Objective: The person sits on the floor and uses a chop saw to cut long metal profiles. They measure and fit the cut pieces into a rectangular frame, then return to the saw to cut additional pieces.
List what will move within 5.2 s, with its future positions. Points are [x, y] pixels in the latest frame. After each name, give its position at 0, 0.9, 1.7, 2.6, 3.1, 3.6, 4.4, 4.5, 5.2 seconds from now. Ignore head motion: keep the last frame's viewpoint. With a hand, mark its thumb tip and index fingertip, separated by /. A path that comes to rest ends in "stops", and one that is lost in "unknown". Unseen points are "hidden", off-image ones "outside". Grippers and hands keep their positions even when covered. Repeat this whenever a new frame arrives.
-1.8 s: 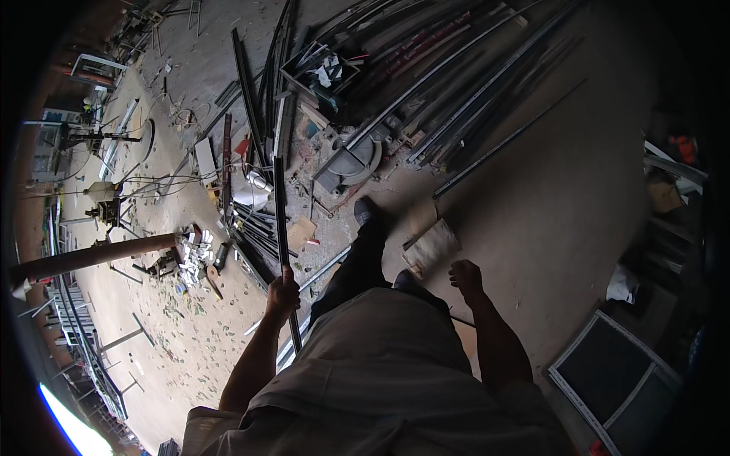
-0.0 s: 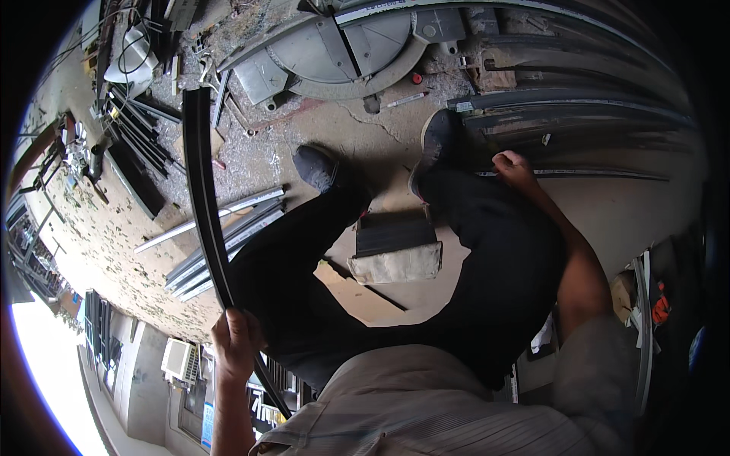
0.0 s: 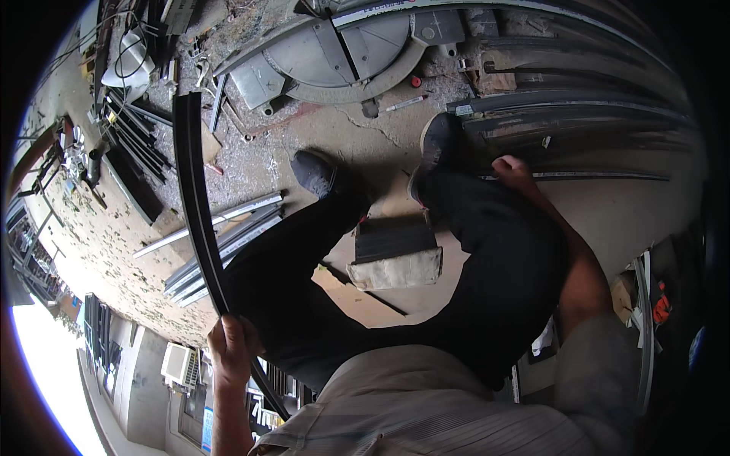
long black metal profile with white printed film: [221, 307] [205, 308] [232, 310] [268, 282] [284, 261] [301, 221] [344, 211] [341, 211] [336, 210]
left hand: [220, 318]/[251, 337] [216, 314]/[239, 318] [228, 312]/[258, 312] [270, 288]/[291, 287] [288, 264]/[304, 266] [303, 232]/[322, 244] [350, 219]/[360, 235] [351, 216]/[357, 232] [339, 209]/[360, 223]
right hand: [492, 163]/[491, 161] [466, 160]/[465, 158] [488, 139]/[488, 139] [625, 172]/[620, 152] [324, 173]/[317, 137] [296, 161]/[303, 159] [354, 128]/[355, 134] [334, 133]/[354, 128] [316, 127]/[325, 127]

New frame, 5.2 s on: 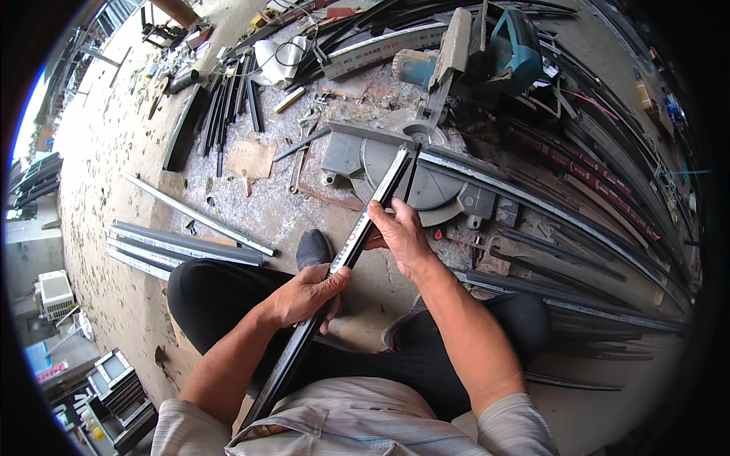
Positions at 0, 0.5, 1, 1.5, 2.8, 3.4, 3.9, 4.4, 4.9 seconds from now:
long black metal profile with white printed film: [336, 271] [347, 270] [365, 273] [369, 272] [365, 266] stops
teal and grey chop saw: [433, 111] [433, 111] [446, 113] [449, 113] [454, 114] [452, 114] [451, 118] stops
left hand: [346, 266]/[345, 297] [359, 262]/[352, 291] [380, 267]/[365, 296] stops
right hand: [372, 201]/[371, 212] [426, 196]/[429, 197] [529, 17]/[526, 36] [506, 9]/[511, 20] [512, 11]/[517, 22] stops

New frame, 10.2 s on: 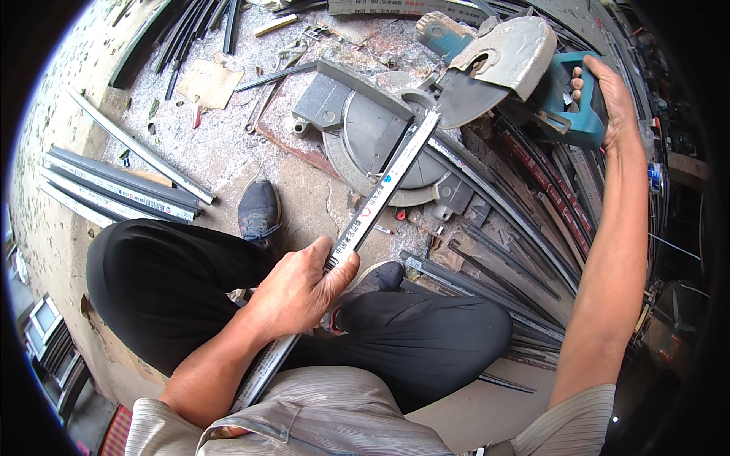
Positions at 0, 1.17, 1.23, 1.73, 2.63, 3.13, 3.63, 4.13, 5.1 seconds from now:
long black metal profile with white printed film: [341, 251] [345, 238] [345, 235] [310, 224] [246, 145] [243, 244] [277, 422] [219, 299] [521, 339]
teal and grey chop saw: [455, 103] [455, 110] [456, 110] [453, 99] [448, 89] [461, 91] stops
left hand: [359, 257]/[328, 276] [365, 242]/[332, 259] [366, 237]/[334, 257] [314, 229]/[314, 259] [194, 187]/[240, 228] [186, 324]/[250, 336] [208, 414]/[229, 396] [222, 362]/[194, 330] [411, 448]/[430, 444]
right hand: [582, 54]/[577, 65] [578, 76]/[576, 77] [576, 77]/[575, 77] [578, 62]/[573, 63] [588, 52]/[576, 61] [174, 339]/[177, 254] [506, 411]/[507, 401] [520, 433]/[504, 428] [391, 440]/[401, 431]

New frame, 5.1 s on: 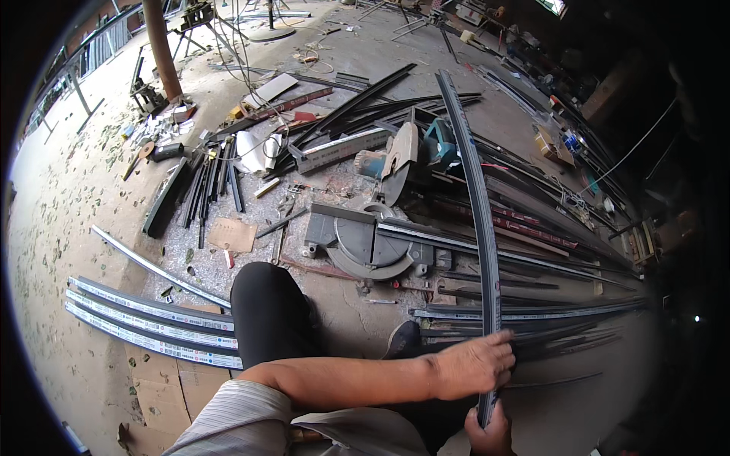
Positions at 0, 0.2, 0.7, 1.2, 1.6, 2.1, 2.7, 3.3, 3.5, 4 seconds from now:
long black metal profile with white printed film: [489, 274] [494, 279] [476, 297] [443, 328] [424, 333] [417, 332] [418, 315] [414, 313] stops
left hand: [483, 384]/[494, 375] [483, 330]/[514, 293] [486, 234]/[485, 252] [448, 289]/[449, 305] [414, 279]/[428, 301] [408, 281]/[416, 306] [410, 270]/[416, 297] [406, 270]/[415, 297] [403, 271]/[412, 297] [402, 271]/[408, 297]
right hand: [473, 410]/[477, 406] [459, 436]/[467, 435] outside [434, 431]/[439, 436] [428, 412]/[437, 422] [437, 388]/[447, 400] [462, 134]/[469, 143] [439, 125]/[436, 134] stops

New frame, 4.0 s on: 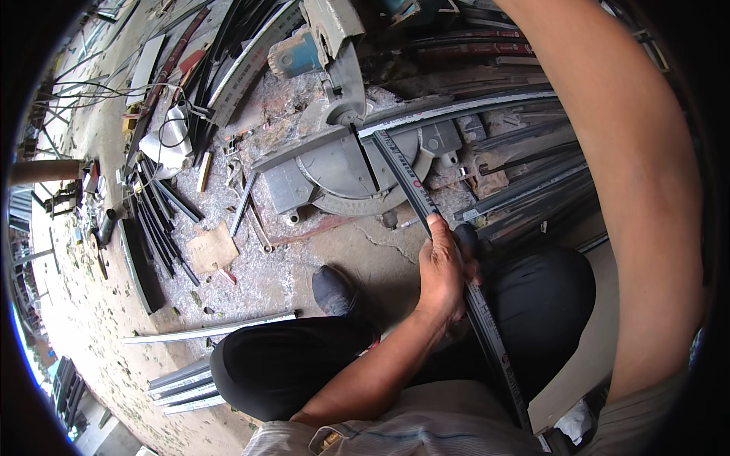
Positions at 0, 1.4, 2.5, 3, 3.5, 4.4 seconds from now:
teal and grey chop saw: [347, 89] [351, 99] [351, 103] [354, 107] stops

